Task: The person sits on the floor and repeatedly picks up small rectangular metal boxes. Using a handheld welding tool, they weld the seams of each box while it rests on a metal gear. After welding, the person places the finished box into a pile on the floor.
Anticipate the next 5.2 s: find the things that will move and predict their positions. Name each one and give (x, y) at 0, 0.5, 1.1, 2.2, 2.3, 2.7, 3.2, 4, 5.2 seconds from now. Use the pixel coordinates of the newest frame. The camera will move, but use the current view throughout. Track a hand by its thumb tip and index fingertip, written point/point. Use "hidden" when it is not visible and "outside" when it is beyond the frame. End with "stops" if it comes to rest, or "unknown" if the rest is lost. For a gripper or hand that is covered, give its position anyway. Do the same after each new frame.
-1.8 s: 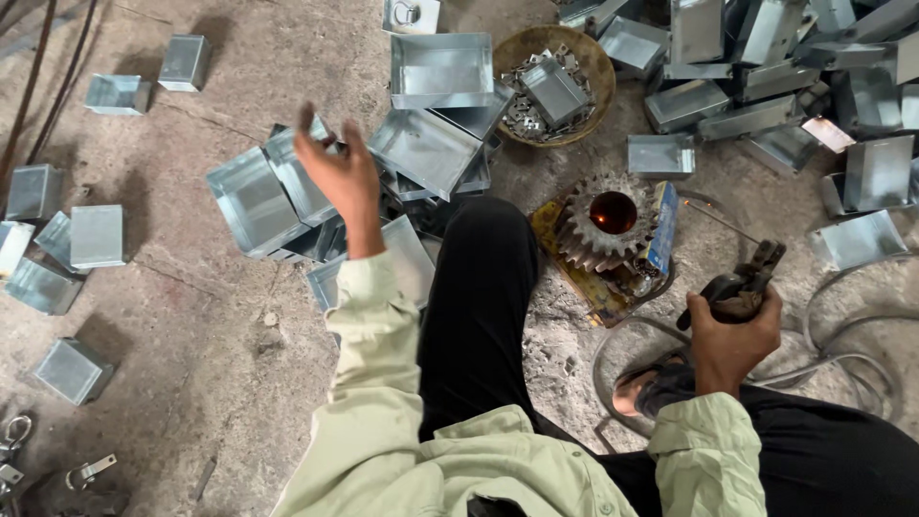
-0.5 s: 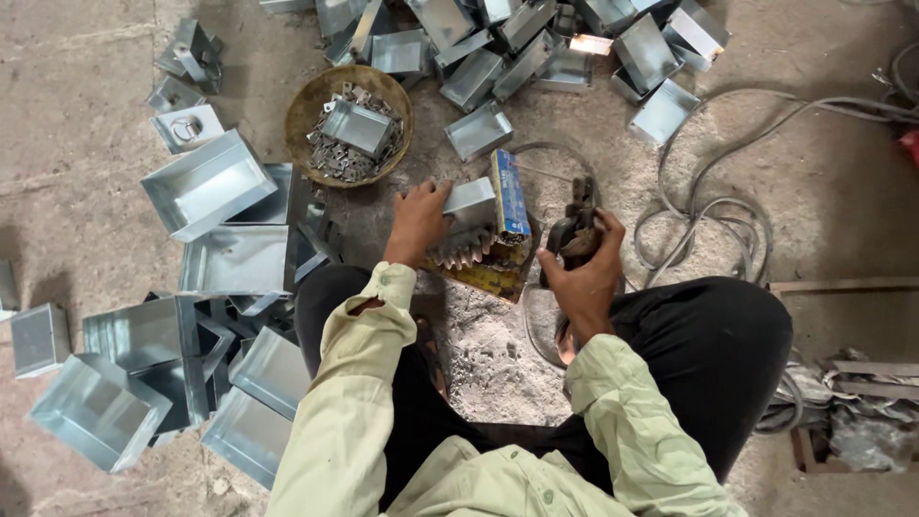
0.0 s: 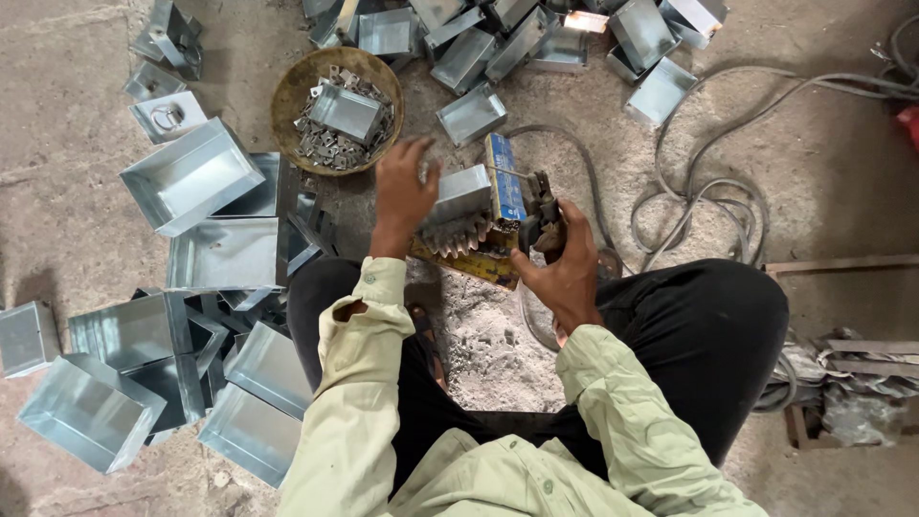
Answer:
welding electrode holder: (544, 218) (545, 219) (539, 217) (560, 213) (556, 214) (548, 220) (546, 220) (548, 220) (566, 212)
rectangular metal box: (457, 198) (457, 198) (457, 198) (443, 169) (440, 169) (433, 174) (433, 174) (433, 172) (438, 190)
left hand: (435, 162)/(431, 140) (385, 140)/(389, 133) (377, 138)/(382, 132) (435, 168)/(434, 172) (431, 171)/(429, 171) (427, 172)/(423, 172) (427, 171)/(429, 181) (428, 170)/(431, 181) (457, 196)/(452, 192)
right hand: (516, 249)/(558, 198) (516, 250)/(561, 202) (517, 252)/(555, 204) (524, 241)/(577, 192) (523, 244)/(574, 195) (517, 252)/(560, 201) (518, 252)/(560, 203) (519, 251)/(559, 202) (531, 242)/(584, 195)

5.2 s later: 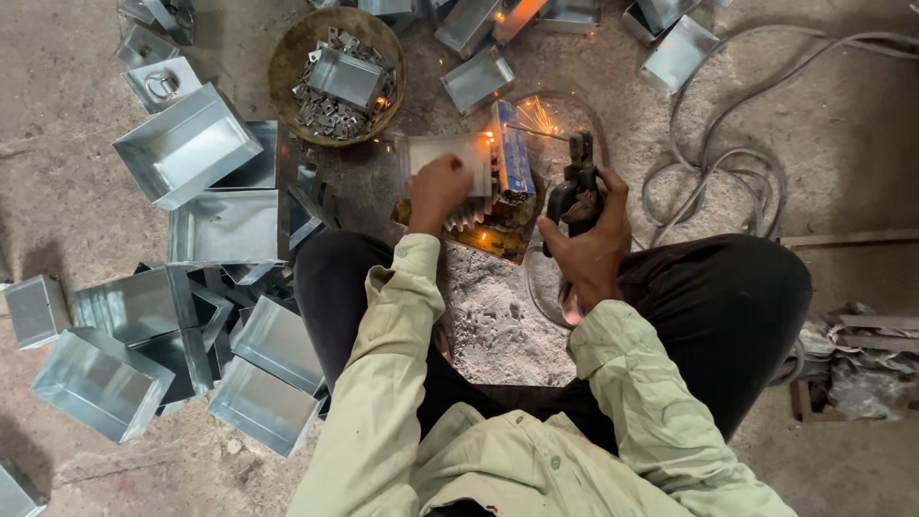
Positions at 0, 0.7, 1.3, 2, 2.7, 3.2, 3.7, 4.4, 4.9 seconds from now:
welding electrode holder: (579, 187) (568, 192) (556, 197) (555, 194) (586, 185) (564, 194) (561, 195) (561, 193) (577, 186)
rectangular metal box: (445, 164) (455, 176) (448, 185) (448, 185) (449, 122) (445, 151) stops
left hand: (464, 170)/(459, 166) (462, 161)/(460, 151) (377, 124)/(374, 106) (381, 120)/(378, 104) (458, 146)/(442, 136) (437, 147)/(431, 146) (443, 148)/(440, 159) (443, 146)/(438, 153) (439, 147)/(439, 151)
right hand: (541, 218)/(599, 169) (535, 222)/(583, 174) (526, 229)/(571, 180) (528, 227)/(568, 176) (546, 215)/(603, 169) (532, 224)/(580, 175) (532, 227)/(575, 178) (532, 226)/(575, 177) (542, 216)/(594, 165)

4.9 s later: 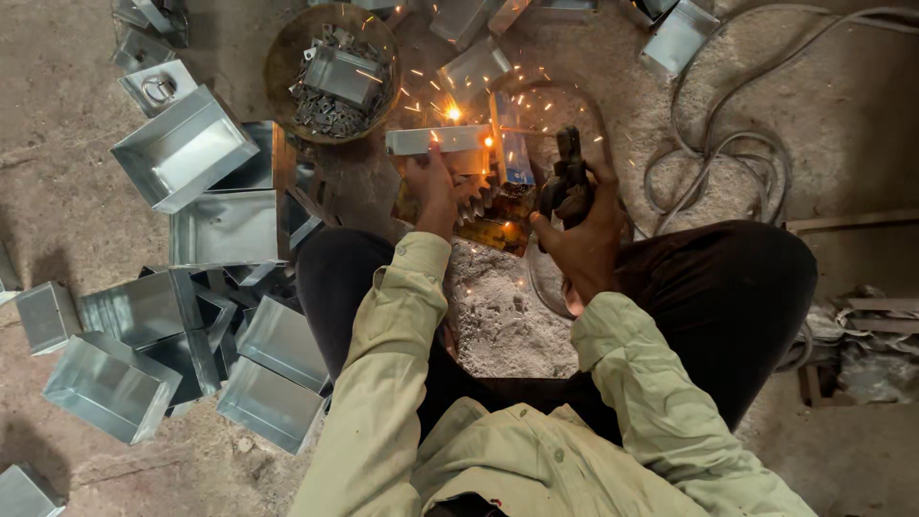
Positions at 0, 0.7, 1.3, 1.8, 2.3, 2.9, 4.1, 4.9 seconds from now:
rectangular metal box: (439, 146) outside hidden hidden hidden hidden hidden hidden
rectangular metal box: (184, 148) (184, 148) (196, 130) (376, 100) (440, 163) (454, 170) stops
left hand: (433, 144)/(434, 149) (2, 315)/outside (216, 164)/(218, 157) (386, 132)/(374, 77) (445, 177)/(452, 136) (440, 140)/(432, 100) (409, 106)/(393, 83) (457, 180)/(459, 144)
right hand: (535, 212)/(587, 159) (546, 213)/(600, 164) (553, 213)/(603, 168) (545, 200)/(605, 153) (528, 211)/(581, 159) (524, 217)/(569, 164) (527, 216)/(565, 164) (541, 204)/(596, 157)

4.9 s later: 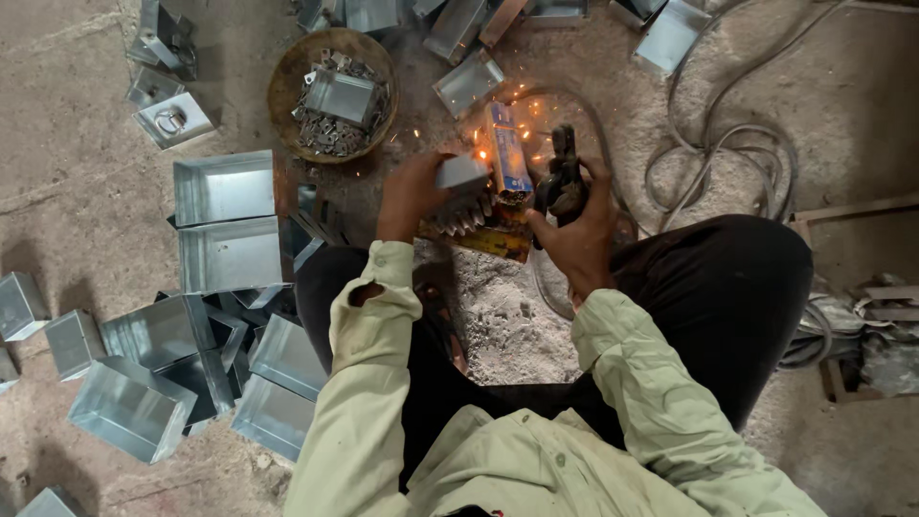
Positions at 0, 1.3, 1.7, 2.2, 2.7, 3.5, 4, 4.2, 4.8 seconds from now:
welding electrode holder: (564, 178) (538, 193) (538, 190) (552, 179) (558, 176) (560, 179) (550, 187) stops
rectangular metal box: (448, 180) (430, 158) (428, 159) (426, 158) (429, 138) (442, 175) (451, 183) stops
left hand: (450, 189)/(450, 154) (422, 155)/(420, 167) (419, 170)/(420, 169) (417, 167)/(413, 161) (444, 180)/(437, 160) (442, 160)/(440, 162) (433, 153)/(431, 135) (428, 164)/(422, 144) (405, 157)/(401, 144)
right hand: (529, 208)/(578, 158) (515, 227)/(551, 172) (516, 226)/(549, 171) (523, 216)/(563, 162) (527, 210)/(574, 156) (528, 214)/(575, 161) (525, 220)/(564, 164) stops

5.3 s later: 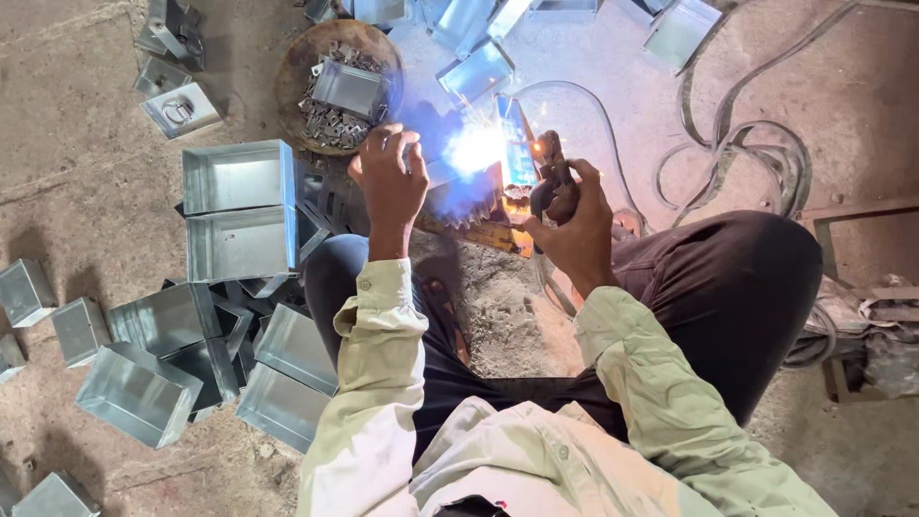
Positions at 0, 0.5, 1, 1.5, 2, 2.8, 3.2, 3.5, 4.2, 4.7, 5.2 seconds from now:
welding electrode holder: (554, 182) (572, 173) (567, 180) (560, 180) (558, 182) (575, 174) (553, 186) (547, 186) (548, 187) (565, 174) (581, 180)
rectangular metal box: (457, 180) (457, 180) (460, 174) (460, 179) (460, 179) (451, 131) (440, 155) (441, 152) (442, 151) (440, 149) (435, 156)
left hand: (416, 149)/(414, 137) (413, 141)/(399, 115) (465, 195)/(444, 138) (406, 151)/(387, 102) (405, 150)/(389, 100) (461, 158)/(428, 143) (439, 155)/(435, 156) (441, 153)/(438, 158) (444, 152)/(440, 152) (442, 152)/(442, 154) (437, 146)/(438, 149)
right hand: (529, 216)/(565, 165) (540, 206)/(587, 154) (537, 214)/(581, 162) (533, 211)/(574, 160) (535, 214)/(570, 164) (539, 207)/(592, 153) (524, 219)/(570, 166) (523, 220)/(563, 165) (525, 221)/(560, 169) (535, 208)/(578, 157) (549, 203)/(598, 156)

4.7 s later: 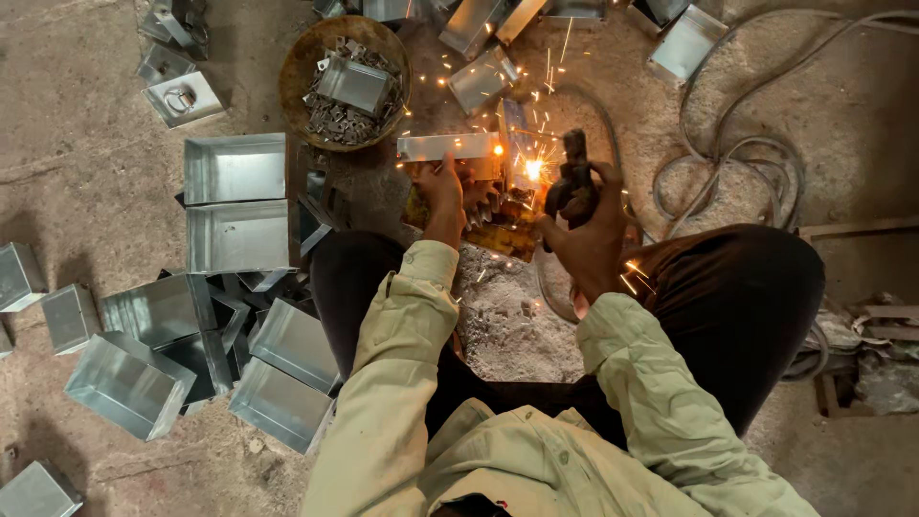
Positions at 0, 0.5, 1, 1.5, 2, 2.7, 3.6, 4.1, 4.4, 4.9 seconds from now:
welding electrode holder: (574, 182) (590, 189) (592, 191) (592, 190) (588, 192) (566, 194) (568, 190) (587, 185) (585, 188) (574, 194)
rectangular metal box: (448, 152) (443, 159) outside hidden hidden hidden hidden hidden hidden hidden
rectangular metal box: (129, 385) (129, 385) (129, 385) (98, 319) (470, 155) (473, 178) (473, 178) (476, 176) (479, 164) (452, 158)
left hand: (449, 155)/(448, 158) (445, 150)/(445, 152) (51, 328)/outside (139, 328)/(131, 329) (468, 182)/(452, 137) (453, 132)/(438, 112) (434, 123)/(425, 109) (466, 142)/(447, 119) (479, 178)/(462, 154) (454, 158)/(450, 156)
right hand: (543, 215)/(589, 166) (557, 211)/(609, 165) (562, 216)/(610, 174) (561, 211)/(613, 165) (553, 218)/(608, 169) (539, 224)/(581, 173) (542, 223)/(580, 172) (549, 218)/(598, 170) (550, 217)/(600, 168) (542, 227)/(588, 176)

